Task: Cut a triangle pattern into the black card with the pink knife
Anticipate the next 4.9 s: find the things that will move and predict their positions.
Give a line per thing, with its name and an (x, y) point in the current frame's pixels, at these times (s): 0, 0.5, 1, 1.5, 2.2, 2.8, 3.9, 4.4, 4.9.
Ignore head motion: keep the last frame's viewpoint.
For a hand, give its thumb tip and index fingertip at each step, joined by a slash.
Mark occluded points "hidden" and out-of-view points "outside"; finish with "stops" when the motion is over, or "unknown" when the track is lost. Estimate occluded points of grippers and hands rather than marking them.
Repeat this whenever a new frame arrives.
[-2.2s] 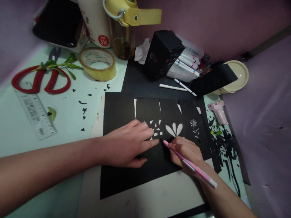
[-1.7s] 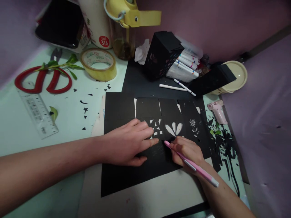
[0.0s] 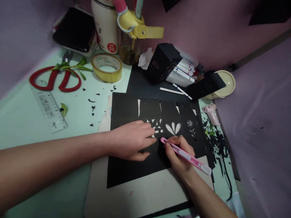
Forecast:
pink craft knife: (186, 156) (185, 157) (184, 158) (184, 159) (177, 168) (179, 166) (172, 171) stops
right hand: (167, 143)/(169, 147) (166, 145)/(168, 147) (166, 144)/(167, 148) (165, 145)/(167, 149) (163, 148)/(162, 151) (164, 148)/(164, 150) (161, 148)/(159, 151) (161, 148)/(160, 155) (162, 148)/(161, 155)

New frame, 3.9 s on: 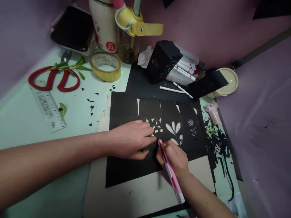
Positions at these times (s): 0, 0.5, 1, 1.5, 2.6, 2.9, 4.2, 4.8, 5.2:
pink craft knife: (171, 171) (172, 173) (173, 171) (189, 159) (186, 148) (186, 150) (186, 146) stops
right hand: (160, 147)/(158, 151) (161, 148)/(159, 155) (162, 147)/(160, 155) (172, 143)/(173, 142) (168, 138)/(170, 143) (167, 139)/(169, 144) (170, 143)/(170, 144) stops

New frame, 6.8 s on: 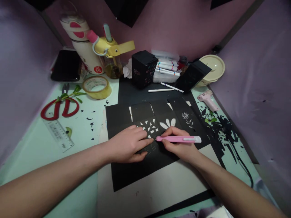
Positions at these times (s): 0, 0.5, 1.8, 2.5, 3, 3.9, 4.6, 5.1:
pink craft knife: (178, 139) (182, 138) (179, 141) (180, 144) (179, 145) (184, 133) (179, 137) (178, 135)
right hand: (163, 140)/(164, 141) (167, 136)/(168, 138) (163, 138)/(165, 142) (164, 140)/(166, 146) (164, 140)/(165, 147) (167, 137)/(166, 138) (164, 140)/(162, 140) (163, 139)/(161, 140)

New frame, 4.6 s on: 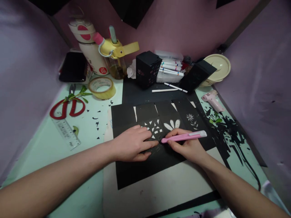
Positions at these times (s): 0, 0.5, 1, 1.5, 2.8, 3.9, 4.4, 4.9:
pink craft knife: (184, 137) (183, 136) (184, 133) (186, 132) (186, 134) (183, 137) (186, 134) (193, 139)
right hand: (168, 140)/(166, 140) (167, 139)/(165, 140) (168, 137)/(167, 139) (170, 136)/(169, 138) (169, 136)/(169, 139) (167, 139)/(166, 141) (170, 136)/(170, 138) (175, 135)/(171, 135)

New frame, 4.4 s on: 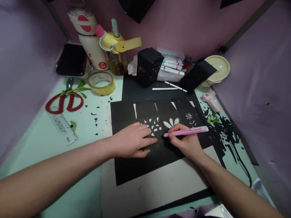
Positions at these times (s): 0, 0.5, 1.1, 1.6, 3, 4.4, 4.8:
pink craft knife: (186, 132) (192, 137) (186, 134) (185, 135) (187, 136) (186, 135) (184, 151)
right hand: (169, 134)/(169, 136) (174, 133)/(171, 132) (173, 136)/(169, 131) (173, 137)/(168, 133) (174, 136)/(170, 136) (173, 137)/(170, 134) (169, 146)/(168, 146)

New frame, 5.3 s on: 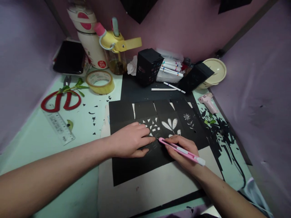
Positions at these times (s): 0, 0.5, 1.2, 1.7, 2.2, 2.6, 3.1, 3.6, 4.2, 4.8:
pink craft knife: (181, 151) (181, 148) (177, 151) (182, 156) (183, 156) (183, 149) (178, 154) (173, 159) (172, 161) (180, 147)
right hand: (167, 146)/(166, 145) (168, 143)/(166, 140) (165, 148)/(161, 143) (169, 148)/(166, 145) (169, 147)/(165, 142) (164, 137)/(163, 138) (161, 140)/(162, 142) (159, 142)/(158, 144) (160, 143)/(158, 147) (165, 135)/(165, 128)

